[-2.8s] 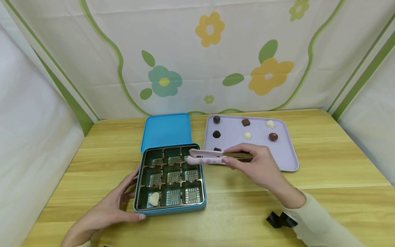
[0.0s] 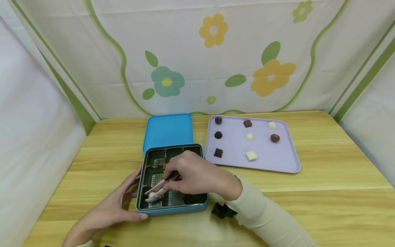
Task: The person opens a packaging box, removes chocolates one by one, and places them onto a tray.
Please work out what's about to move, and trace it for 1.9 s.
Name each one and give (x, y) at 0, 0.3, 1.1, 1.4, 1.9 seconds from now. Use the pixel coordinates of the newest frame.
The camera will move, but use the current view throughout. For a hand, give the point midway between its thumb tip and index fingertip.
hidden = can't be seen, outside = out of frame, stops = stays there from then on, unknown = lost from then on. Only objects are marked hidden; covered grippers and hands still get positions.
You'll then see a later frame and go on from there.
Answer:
pink-tipped tongs: (165, 185) (165, 184) (175, 171) (181, 166) hidden
white heart-shaped chocolate: (152, 196) (151, 195) (152, 179) (156, 177) hidden
right hand: (163, 187) (166, 184) (180, 170) (189, 164) unknown

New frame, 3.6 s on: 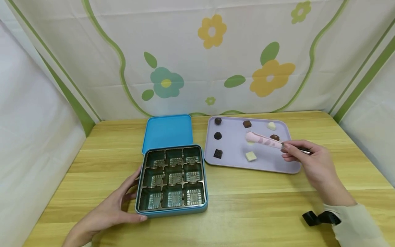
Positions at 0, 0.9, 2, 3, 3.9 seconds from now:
pink-tipped tongs: (277, 144) (308, 157) (312, 160) (277, 168) hidden
white heart-shaped chocolate: (251, 142) (279, 152) (280, 159) stops
right hand: (286, 146) (318, 158) (323, 161) (287, 169) unknown

